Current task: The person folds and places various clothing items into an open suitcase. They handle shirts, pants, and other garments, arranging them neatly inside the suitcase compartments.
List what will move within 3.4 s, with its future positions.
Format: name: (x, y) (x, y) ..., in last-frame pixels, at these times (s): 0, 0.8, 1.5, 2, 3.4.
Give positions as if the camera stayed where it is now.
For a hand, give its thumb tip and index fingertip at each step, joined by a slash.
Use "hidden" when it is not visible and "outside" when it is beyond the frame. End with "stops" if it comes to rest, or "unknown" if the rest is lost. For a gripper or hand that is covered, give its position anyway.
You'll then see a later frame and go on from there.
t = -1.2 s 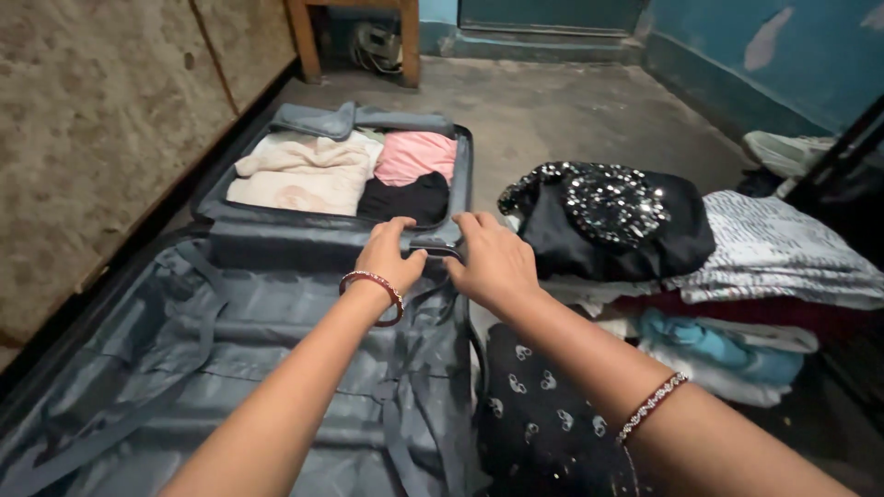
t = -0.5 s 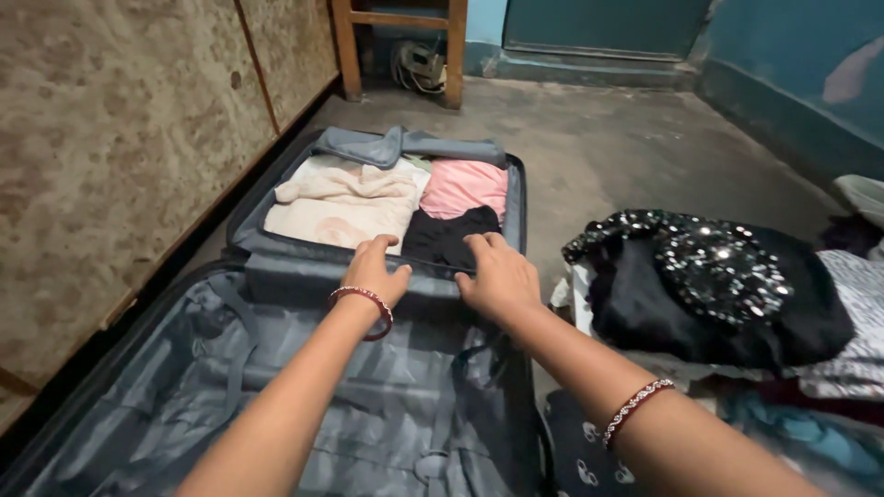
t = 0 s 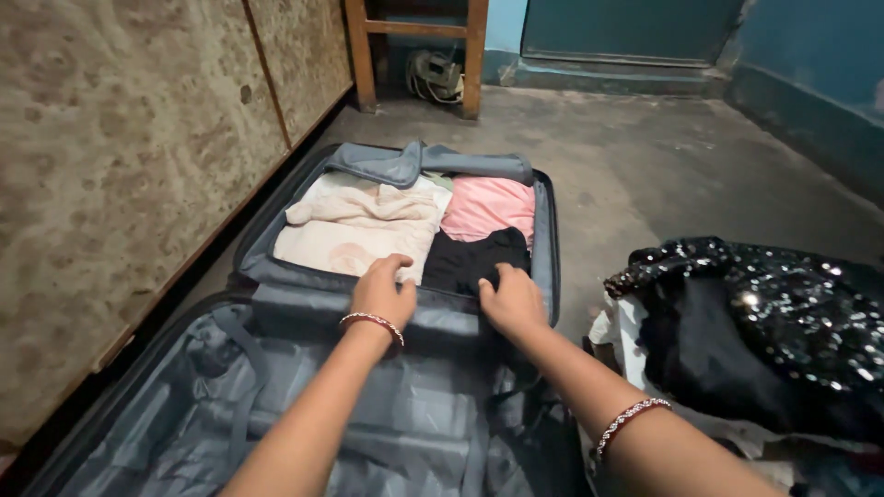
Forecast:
left hand: (410, 282)/(407, 263) (465, 284)/(430, 255) (442, 295)/(422, 269) (450, 293)/(413, 258) (409, 237)/(444, 262)
right hand: (484, 282)/(501, 267) (467, 280)/(526, 273) (480, 283)/(504, 257) (480, 279)/(521, 233) (487, 272)/(488, 243)

